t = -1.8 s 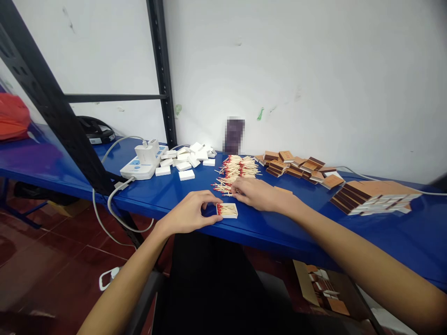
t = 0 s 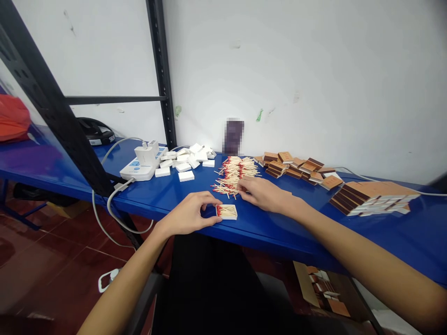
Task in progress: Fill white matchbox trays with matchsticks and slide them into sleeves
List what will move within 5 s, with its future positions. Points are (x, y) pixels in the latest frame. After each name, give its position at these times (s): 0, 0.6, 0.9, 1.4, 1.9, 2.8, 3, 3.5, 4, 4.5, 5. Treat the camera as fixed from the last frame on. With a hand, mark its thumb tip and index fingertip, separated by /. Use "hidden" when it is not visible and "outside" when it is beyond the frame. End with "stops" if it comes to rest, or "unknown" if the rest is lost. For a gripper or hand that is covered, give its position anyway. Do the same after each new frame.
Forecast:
few red-tipped matchsticks: hidden hidden hidden (242, 199) (237, 194) (231, 196) (224, 202) (225, 204) (227, 207) (227, 208) hidden
left hand: (223, 219)/(225, 208) (223, 219)/(224, 208) (223, 219)/(224, 208) (223, 219)/(224, 208) (223, 218)/(224, 205) (221, 217)/(230, 193) (223, 218)/(224, 195) (223, 218)/(228, 205) (223, 218)/(227, 207) (223, 218)/(225, 211) (224, 218)/(227, 206)
right hand: (240, 193)/(240, 195) (239, 196)/(237, 197) (238, 195)/(234, 196) (245, 200)/(250, 204) (240, 196)/(247, 201) (237, 196)/(246, 201) (231, 208)/(238, 213) (231, 205)/(231, 211) (235, 209)/(234, 211) (233, 210)/(235, 214) (234, 207)/(237, 210)

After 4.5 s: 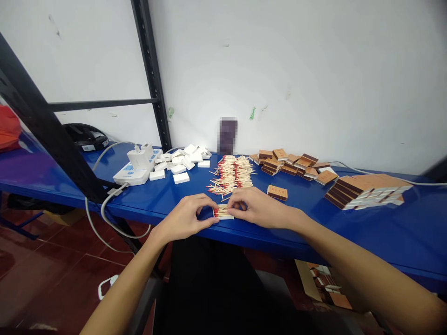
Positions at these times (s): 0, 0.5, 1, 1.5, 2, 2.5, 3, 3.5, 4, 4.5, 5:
brown matchbox sleeve: (277, 194) (277, 194) (278, 192) (251, 215) (248, 215) (247, 216) (248, 220) (245, 220) stops
left hand: (219, 220)/(221, 212) (219, 219)/(222, 207) (219, 217)/(227, 210) (219, 218)/(225, 209) (218, 220)/(228, 213) (220, 221)/(225, 218) (220, 223)/(226, 214) (217, 220)/(224, 206) (218, 220)/(224, 208) (219, 222)/(229, 211) (217, 222)/(233, 220)
right hand: (228, 211)/(231, 215) (229, 208)/(232, 211) (277, 200)/(271, 190) (252, 223)/(245, 215) (249, 225)/(245, 214) (247, 225)/(241, 212) (246, 229)/(239, 216) (243, 228)/(238, 217) (241, 228)/(232, 220) (244, 227)/(236, 219) (244, 225)/(239, 219)

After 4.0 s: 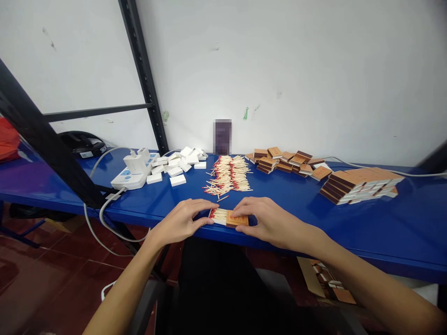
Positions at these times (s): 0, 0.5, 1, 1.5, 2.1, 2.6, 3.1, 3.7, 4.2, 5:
brown matchbox sleeve: (237, 220) (238, 219) (237, 218) (227, 220) (220, 214) (308, 197) (321, 195) (321, 196) stops
white matchbox tray: (177, 181) (177, 181) (177, 181) (177, 181) (177, 181) (177, 181) (177, 181) (178, 178) (203, 203) (208, 206)
brown matchbox sleeve: (266, 163) (266, 163) (266, 163) (266, 163) (266, 163) (266, 163) (266, 163) (265, 163) (265, 171) (265, 190)
left hand: (214, 221)/(220, 208) (215, 222)/(224, 211) (212, 222)/(229, 219) (219, 228)/(223, 198) (220, 224)/(222, 204) (217, 217)/(218, 203) (199, 196)/(198, 191) (183, 190)/(183, 183) (201, 205)/(206, 200) (209, 211)/(215, 205)
right hand: (236, 227)/(228, 219) (239, 226)/(232, 218) (239, 224)/(234, 218) (227, 229)/(219, 222) (222, 227)/(218, 228) (302, 202)/(303, 199) (311, 193)/(311, 191) (270, 163)/(268, 161) (257, 193)/(249, 187) (239, 211)/(231, 211)

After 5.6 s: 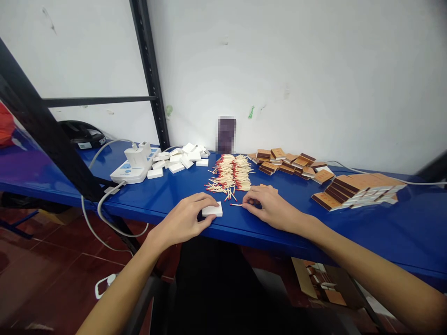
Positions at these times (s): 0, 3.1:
left hand: (214, 215)/(221, 208) (241, 278)/(255, 249)

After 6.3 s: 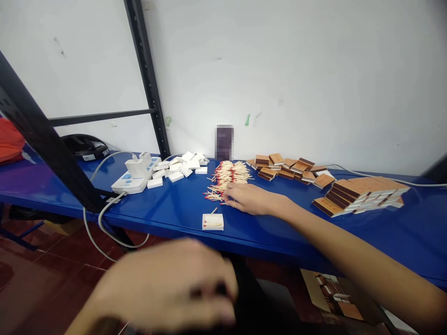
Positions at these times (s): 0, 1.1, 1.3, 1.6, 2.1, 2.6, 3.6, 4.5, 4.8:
red-tipped matchstick: (214, 211) (206, 205) (202, 202) (190, 185) (210, 222) hidden hidden hidden hidden
red-tipped matchstick: hidden hidden (224, 194) (213, 209) hidden hidden hidden hidden hidden
red-tipped matchstick: hidden hidden hidden hidden hidden (243, 197) (230, 209) stops
left hand: (226, 304)/(237, 305) (201, 205)/(200, 208) (196, 204)/(197, 206) (195, 189)/(201, 185) (208, 218)/(210, 221) (210, 232)/(214, 208) (217, 231)/(213, 218) (216, 228)/(216, 214) (218, 230)/(213, 218)
right hand: (225, 202)/(227, 205) (231, 199)/(230, 200) (225, 196)/(226, 198) (218, 209)/(219, 214) (238, 189)/(243, 196) (252, 196)/(250, 199) (233, 209)/(236, 212) (219, 221)/(214, 213) (232, 210)/(229, 204)

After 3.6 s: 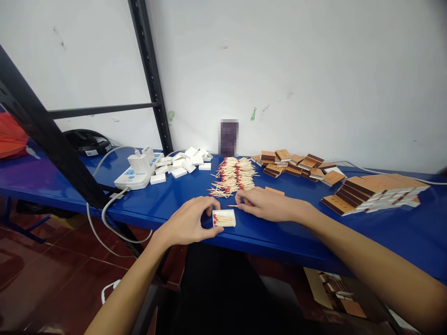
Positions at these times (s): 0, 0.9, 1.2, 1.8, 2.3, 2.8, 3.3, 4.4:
red-tipped matchstick: (235, 206) (232, 206) (231, 207) (227, 206) (224, 215) hidden hidden hidden
right hand: (238, 206)/(241, 209) (224, 218)/(219, 210) (237, 207)/(234, 201) (233, 204)/(236, 206) (232, 205)/(236, 208) (252, 192)/(251, 195) (252, 193)/(251, 194) (252, 193)/(248, 193)

